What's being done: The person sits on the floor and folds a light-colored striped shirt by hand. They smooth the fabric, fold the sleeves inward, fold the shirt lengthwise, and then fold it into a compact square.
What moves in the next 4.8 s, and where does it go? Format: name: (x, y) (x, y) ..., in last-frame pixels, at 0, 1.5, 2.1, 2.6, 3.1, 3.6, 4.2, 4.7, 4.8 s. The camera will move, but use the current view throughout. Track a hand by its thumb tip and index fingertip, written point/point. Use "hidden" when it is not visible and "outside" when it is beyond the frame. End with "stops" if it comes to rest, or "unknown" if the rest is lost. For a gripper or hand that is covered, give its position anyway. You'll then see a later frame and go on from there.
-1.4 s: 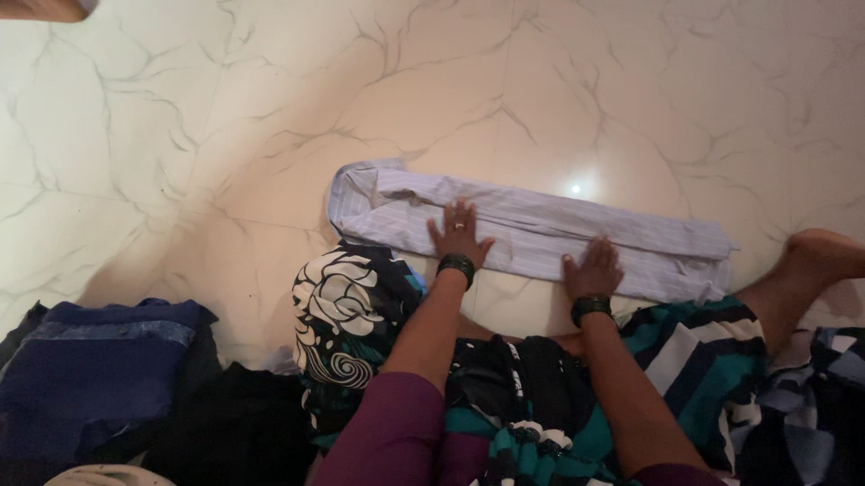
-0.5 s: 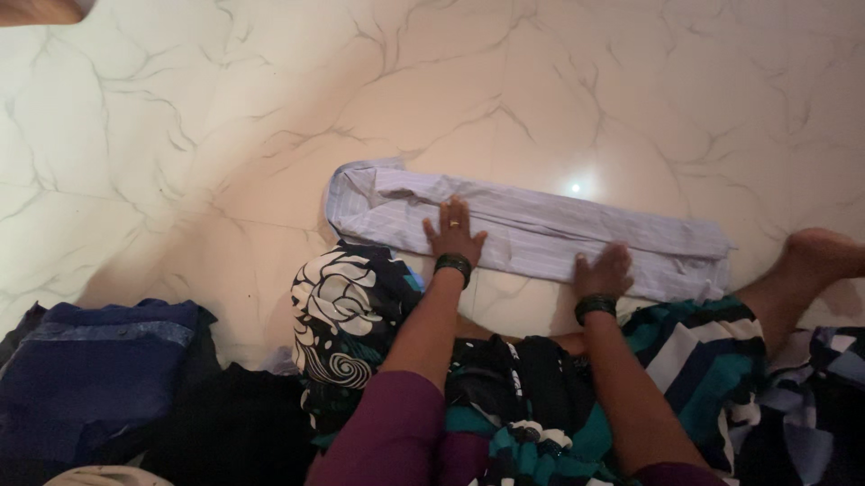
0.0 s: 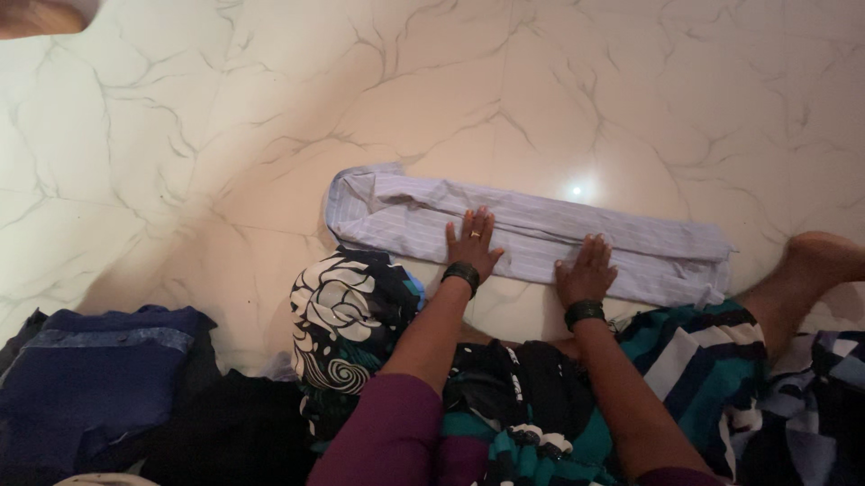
light blue striped shirt: (527, 238) (479, 222) (477, 226) (473, 226) (487, 232) (485, 240) (482, 243) (438, 214) (437, 212)
left hand: (501, 251)/(490, 214) (505, 263)/(504, 226) (513, 271)/(511, 233) (512, 271)/(512, 233) (516, 274)/(517, 237) (581, 288)/(590, 252) (561, 234)/(569, 228) (435, 218)/(449, 213) (436, 218)/(449, 212)
right hand: (559, 264)/(593, 236) (557, 261)/(585, 239) (535, 267)/(549, 239) (635, 250)/(673, 242) (641, 247)/(701, 244) (648, 268)/(689, 272) (655, 246)/(654, 236) (577, 237)/(563, 238) (553, 256)/(554, 251)

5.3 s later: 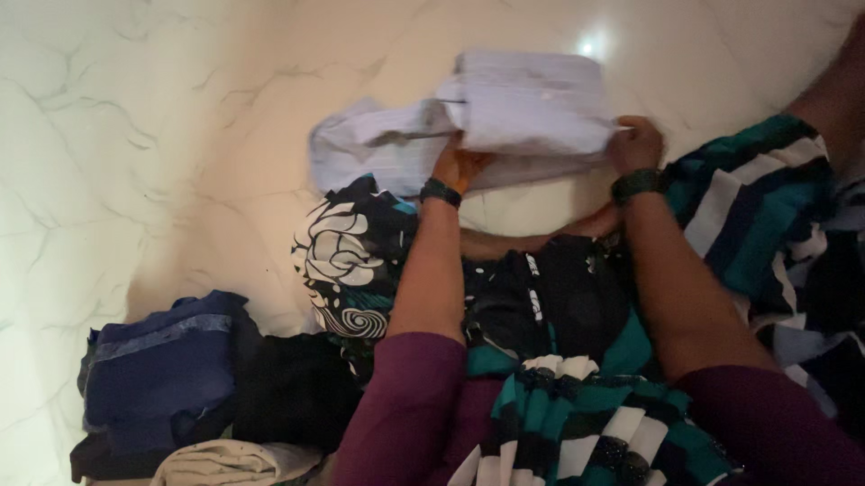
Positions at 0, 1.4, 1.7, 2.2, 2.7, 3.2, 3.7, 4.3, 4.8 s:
light blue striped shirt: (476, 121) (510, 127) (511, 139) (513, 140) (506, 148) (508, 148) (506, 139) (497, 127) (499, 137)
left hand: (454, 130)/(473, 127) (475, 129)/(494, 137) (482, 106)/(486, 112) (498, 134)/(468, 107) (503, 121)/(512, 61) (504, 111)/(505, 95) (490, 134)/(486, 132) (512, 144)/(508, 144) (504, 136)/(493, 137)
right hand: (625, 137)/(620, 125) (536, 169)/(539, 133) (587, 167)/(590, 155) (610, 155)/(615, 139) (608, 172)/(608, 158) (626, 159)/(632, 136) (596, 163)/(594, 149) (604, 153)/(602, 141) (521, 206)/(510, 174)

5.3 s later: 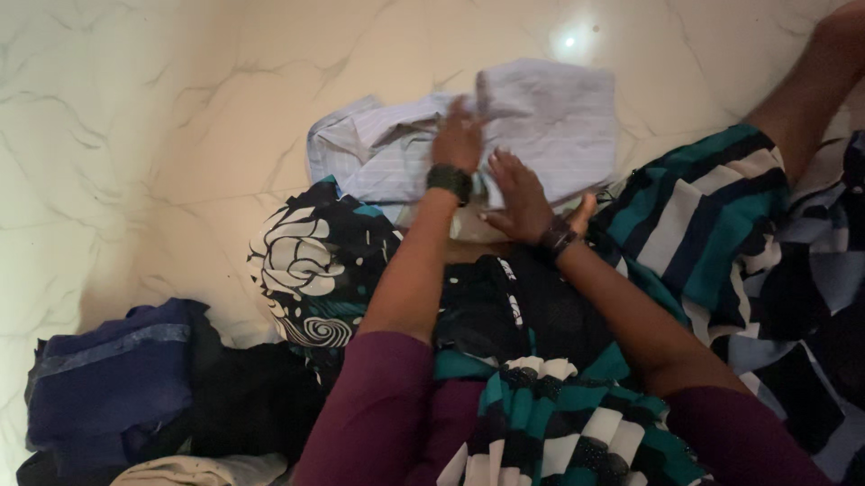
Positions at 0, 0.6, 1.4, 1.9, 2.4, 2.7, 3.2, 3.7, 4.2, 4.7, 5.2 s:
light blue striped shirt: (484, 135) (466, 133) (480, 149) (488, 144) (495, 135) (463, 130) (536, 124) (461, 129) (454, 136) (455, 135) (474, 145)
left hand: (483, 123)/(465, 100) (521, 180)/(510, 132) (518, 155)/(500, 108) (517, 154)/(500, 104) (511, 150)/(493, 102) (518, 158)/(498, 112) (534, 121)/(542, 102) (369, 97)/(405, 93) (390, 116)/(354, 89) (459, 143)/(438, 102) (482, 162)/(460, 117)
right hand: (490, 214)/(499, 161) (544, 160)/(556, 131) (519, 155)/(534, 111) (552, 133)/(573, 88) (607, 141)/(639, 122) (605, 139)/(607, 138) (625, 106)/(617, 85) (537, 122)/(529, 110) (518, 137)/(514, 126) (462, 175)/(464, 129) (500, 178)/(511, 132)

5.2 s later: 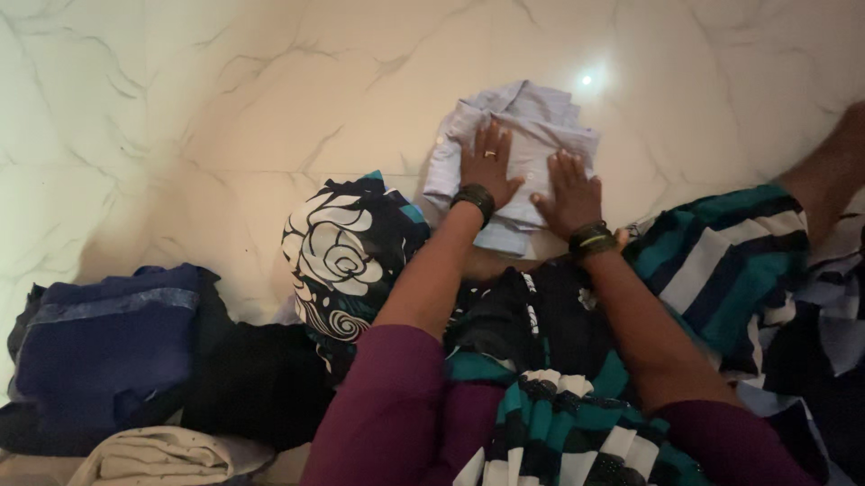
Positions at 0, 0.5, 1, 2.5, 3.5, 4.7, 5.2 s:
light blue striped shirt: (514, 162) (527, 160) (530, 159) (533, 158) (539, 157) stops
left hand: (519, 180)/(505, 132) (514, 164)/(501, 118) (527, 173)/(522, 130) (519, 178)/(515, 133) (530, 176)/(528, 133) (532, 188)/(533, 149) (497, 170)/(495, 122)
right hand: (534, 198)/(553, 156) (556, 180)/(580, 150) (521, 185)/(535, 141) (534, 188)/(549, 146) (535, 189)/(553, 148) (538, 193)/(546, 158) (570, 183)/(593, 155)

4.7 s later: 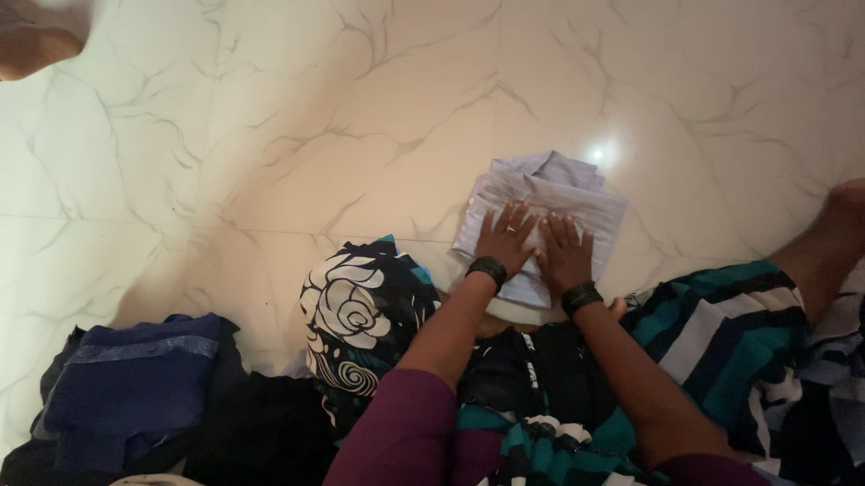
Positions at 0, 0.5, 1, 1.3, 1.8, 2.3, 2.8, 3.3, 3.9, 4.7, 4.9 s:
light blue striped shirt: (541, 223) (540, 226) (549, 237) (545, 232) (548, 217) (556, 218) (561, 210) (599, 228) (521, 207) (530, 202) (528, 204)
left hand: (532, 248)/(532, 213) (500, 231)/(497, 189) (520, 232)/(526, 204) (502, 232)/(487, 200) (529, 265)/(536, 228) (498, 205)/(474, 174) (548, 230)/(558, 224) (504, 224)/(470, 206) (388, 175)/(371, 164) (513, 244)/(510, 204) (513, 243)/(509, 204)
right hand: (538, 253)/(545, 221) (568, 244)/(588, 220) (597, 251)/(588, 231) (607, 251)/(616, 233) (531, 265)/(542, 231) (543, 264)/(551, 238) (551, 243)/(567, 217) (688, 262)/(696, 231) (714, 255)/(706, 250) (555, 237)/(557, 225) (627, 232)/(635, 232)

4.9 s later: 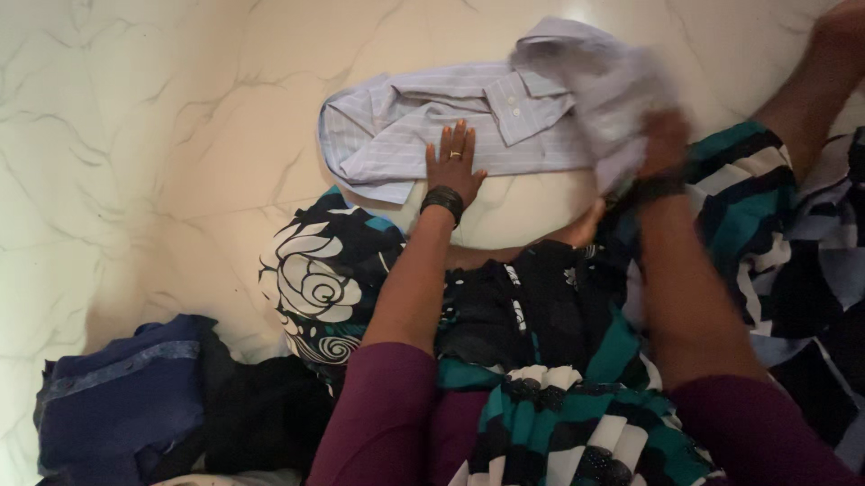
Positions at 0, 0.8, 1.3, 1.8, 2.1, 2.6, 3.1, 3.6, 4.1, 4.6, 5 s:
light blue striped shirt: (493, 121) (570, 126) (512, 117) (494, 119) (495, 111) (510, 111) (505, 113) (509, 111) (502, 118) (499, 125) (501, 135)
left hand: (484, 173)/(470, 128) (502, 155)/(490, 106) (423, 138)/(394, 108) (461, 148)/(431, 112) (464, 146)/(434, 109) (466, 144)/(440, 105) (469, 143)/(446, 102) (468, 144)/(446, 106) (470, 143)/(448, 106) (465, 140)/(441, 99) (448, 113)/(446, 98)
right hand: (610, 127)/(620, 123) (634, 157)/(661, 124) (679, 144)/(722, 118) (532, 135)/(529, 100) (676, 81)/(708, 68) (613, 75)/(647, 39) (671, 66)/(724, 48) (644, 44)/(686, 17) (642, 26)/(641, 1) (667, 22)/(674, 6) (700, 32)/(704, 18)

